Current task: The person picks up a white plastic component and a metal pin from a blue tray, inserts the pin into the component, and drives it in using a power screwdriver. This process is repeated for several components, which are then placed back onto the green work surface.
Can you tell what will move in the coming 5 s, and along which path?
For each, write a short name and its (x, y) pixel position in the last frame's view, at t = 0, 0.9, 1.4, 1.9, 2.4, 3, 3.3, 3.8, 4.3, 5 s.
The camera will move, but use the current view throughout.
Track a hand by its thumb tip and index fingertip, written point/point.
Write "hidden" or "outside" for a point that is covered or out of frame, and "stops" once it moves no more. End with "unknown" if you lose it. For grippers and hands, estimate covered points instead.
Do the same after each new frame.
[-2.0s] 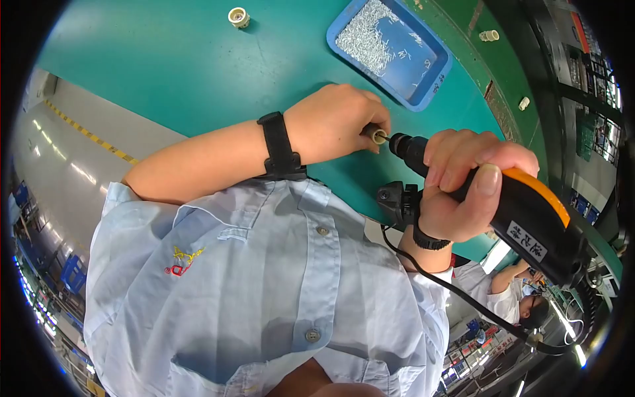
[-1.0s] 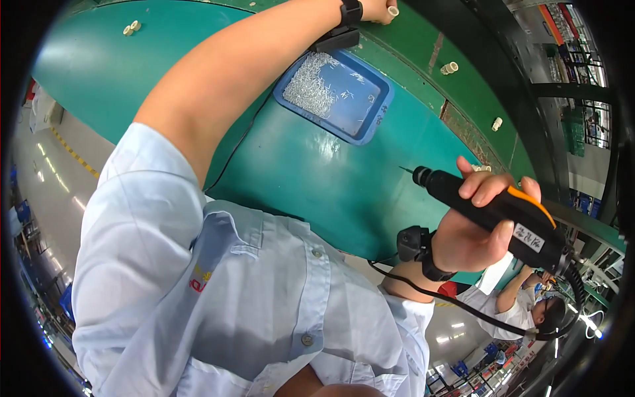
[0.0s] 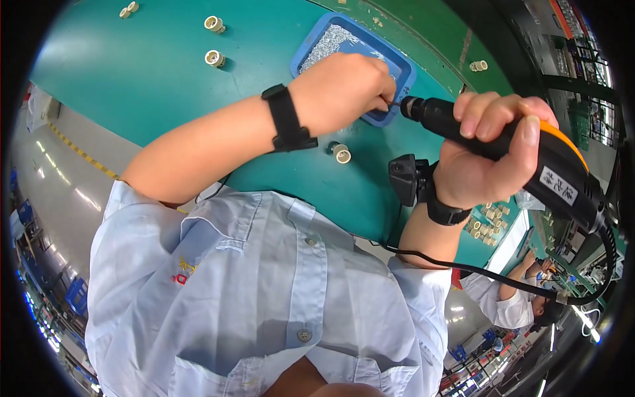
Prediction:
black and orange power screwdriver: (506, 149) (490, 238) (481, 232) (470, 195) (466, 177) (484, 124) (493, 188) (491, 252) (484, 238) (480, 234)
white plastic component: (340, 153) (340, 153) (340, 153) (352, 142) (355, 147) (353, 151) (347, 149) hidden hidden hidden
left hand: (381, 107)/(389, 93) (360, 156)/(365, 149) (354, 160)/(362, 146) (347, 150)/(356, 135) (353, 156)/(359, 142) (353, 164)/(356, 142) (361, 131)/(371, 114) (363, 155)/(381, 150) (365, 151)/(374, 148) (358, 162)/(369, 154)
right hand: (532, 123)/(528, 98) (549, 291)/(563, 232) (537, 275)/(538, 208) (498, 188)/(482, 144) (467, 157)/(456, 132) (488, 94)/(473, 76) (541, 206)/(528, 160) (526, 301)/(531, 248) (533, 291)/(538, 242) (521, 265)/(520, 211)

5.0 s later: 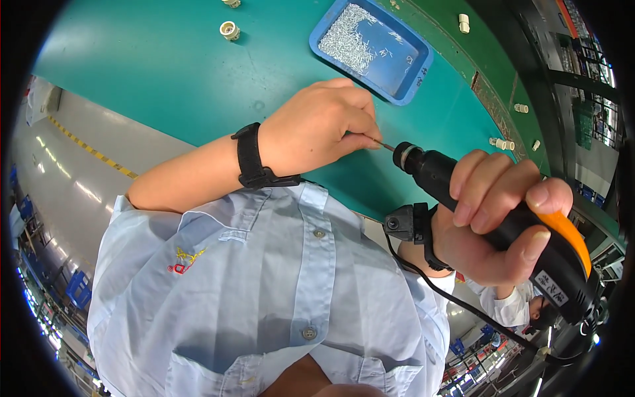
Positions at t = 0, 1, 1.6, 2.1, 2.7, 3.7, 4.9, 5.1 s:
black and orange power screwdriver: (501, 220) (483, 179) (486, 163) (489, 214) (490, 178) (477, 185) (496, 209) (506, 202)
white plastic component: hidden (363, 134) (363, 136) (357, 136) (366, 133) hidden outside outside
white plastic component: (230, 31) (230, 31) (230, 31) (230, 31) (230, 31) (230, 31) (230, 31) (254, 51)
right hand: (542, 255)/(543, 196) (505, 165)/(488, 124) (520, 154)/(498, 110) (546, 265)/(542, 203) (523, 175)/(503, 123) (502, 190)/(488, 141) (528, 220)/(529, 190) (528, 227)/(537, 176)

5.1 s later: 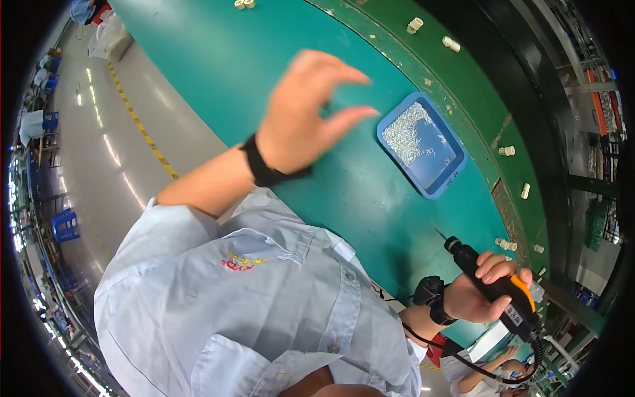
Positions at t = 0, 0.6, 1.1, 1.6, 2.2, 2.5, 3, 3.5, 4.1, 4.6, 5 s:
black and orange power screwdriver: (493, 283) (520, 221) (521, 231) (521, 248) (493, 286) (491, 283) (486, 250) (483, 256) (477, 252) (478, 239) (505, 255)
white plastic component: (339, 117) (368, 176) (394, 209) (394, 209) (394, 209) (395, 205) (396, 199) (395, 205) (394, 204) (397, 207) (396, 212)
left hand: (369, 118)/(370, 81) (365, 180)/(375, 168) (394, 214)/(413, 191) (437, 172)/(436, 167) (407, 217)/(412, 209) (407, 222)/(410, 209) (391, 209)/(399, 196) (389, 214)/(398, 202) (387, 210)/(397, 200) (389, 212)/(398, 202) (389, 218)/(394, 206)
right hand: (506, 303)/(522, 266) (531, 197)/(531, 187) (540, 218)/(536, 198) (549, 242)/(544, 222) (526, 327)/(538, 290) (526, 321)/(536, 280) (502, 240)/(502, 214) (506, 254)/(502, 222) (493, 244)/(492, 212) (478, 216)/(476, 200) (539, 263)/(533, 232)

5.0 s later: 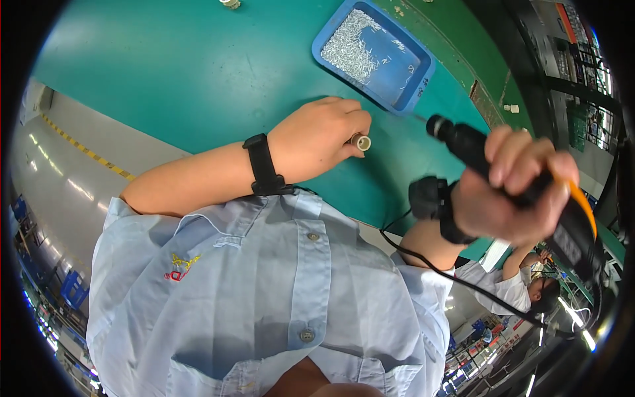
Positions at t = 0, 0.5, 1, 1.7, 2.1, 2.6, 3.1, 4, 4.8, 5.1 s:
black and orange power screwdriver: (516, 184) (510, 140) (507, 223) (510, 245) (511, 246) (481, 219) (465, 213) (506, 209) (520, 128) (503, 87)
white plastic component: (361, 142) (358, 144) (358, 144) hidden hidden (358, 142) (361, 144) outside hidden hidden
white plastic component: (230, 3) (230, 3) (230, 3) (230, 3) (230, 3) (230, 3) (230, 3) (230, 3) (335, 124) (351, 139)
left hand: (355, 150)/(357, 136) (379, 123)/(383, 97) (381, 137)/(391, 134) (377, 150)/(394, 147) (372, 158)/(387, 147) (356, 157)/(363, 140) (359, 157)/(363, 142) (413, 10)/outside (334, 137)/(340, 114) (352, 159)/(359, 138)
right hand: (559, 194)/(550, 154) (528, 119)/(517, 99) (554, 268)/(561, 227) (547, 296)/(554, 253) (549, 285)/(554, 242) (507, 234)/(503, 183) (472, 203)/(463, 177) (539, 221)/(537, 195) (535, 105)/(531, 88) (503, 52)/(502, 45)

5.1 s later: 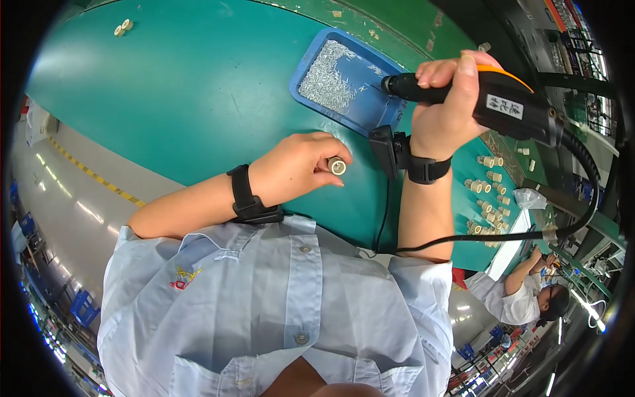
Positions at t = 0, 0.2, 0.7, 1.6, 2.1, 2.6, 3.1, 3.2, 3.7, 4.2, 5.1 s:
black and orange power screwdriver: (476, 99) (495, 126) (485, 236) (479, 253) (463, 233) (442, 206) (437, 206) (438, 203) (474, 132) (462, 241) (449, 206)
left hand: (340, 184)/(345, 163) (342, 166)/(349, 139) (360, 153)/(365, 141) (359, 170)/(362, 159) (343, 163)/(355, 148) (341, 169)/(351, 155) (342, 171)/(350, 159) (341, 171)/(349, 159) (344, 170)/(356, 141) (349, 161)/(352, 154) (338, 163)/(349, 147)
right hand: (472, 62)/(472, 54) (511, 94)/(498, 76) (543, 275)/(553, 233) (540, 306)/(548, 260) (510, 255)/(511, 202) (453, 201)/(457, 153) (433, 191)/(435, 157) (441, 202)/(450, 160) (486, 105)/(469, 86) (522, 284)/(521, 239) (468, 191)/(457, 149)

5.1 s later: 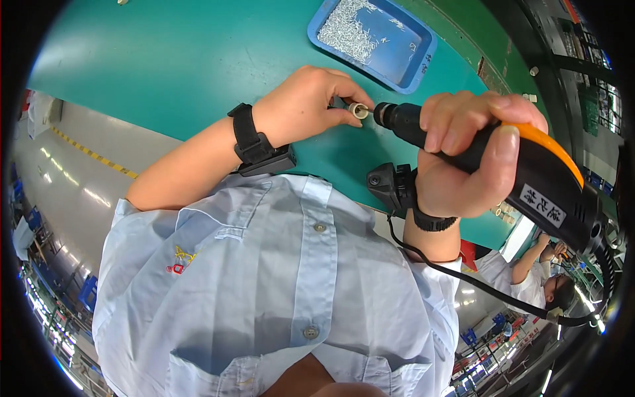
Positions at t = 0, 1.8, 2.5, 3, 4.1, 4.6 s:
black and orange power screwdriver: (496, 161) (478, 286) (472, 287) (505, 260) (533, 213) (533, 213)
white plastic component: (358, 111) outside outside hidden hidden hidden
white plastic component: hidden (470, 135) (470, 135) (470, 135) (470, 149) (399, 177)
left hand: (356, 123)/(368, 106) (482, 150)/(499, 130) (481, 133)/(487, 128) (359, 112)/(363, 99) (333, 109)/(352, 94) (325, 121)/(314, 105)
right hand: (517, 144)/(502, 95) (478, 266)/(482, 258) (471, 268)/(477, 262) (513, 252)/(518, 230) (469, 158)/(474, 147) (402, 187)/(404, 179)

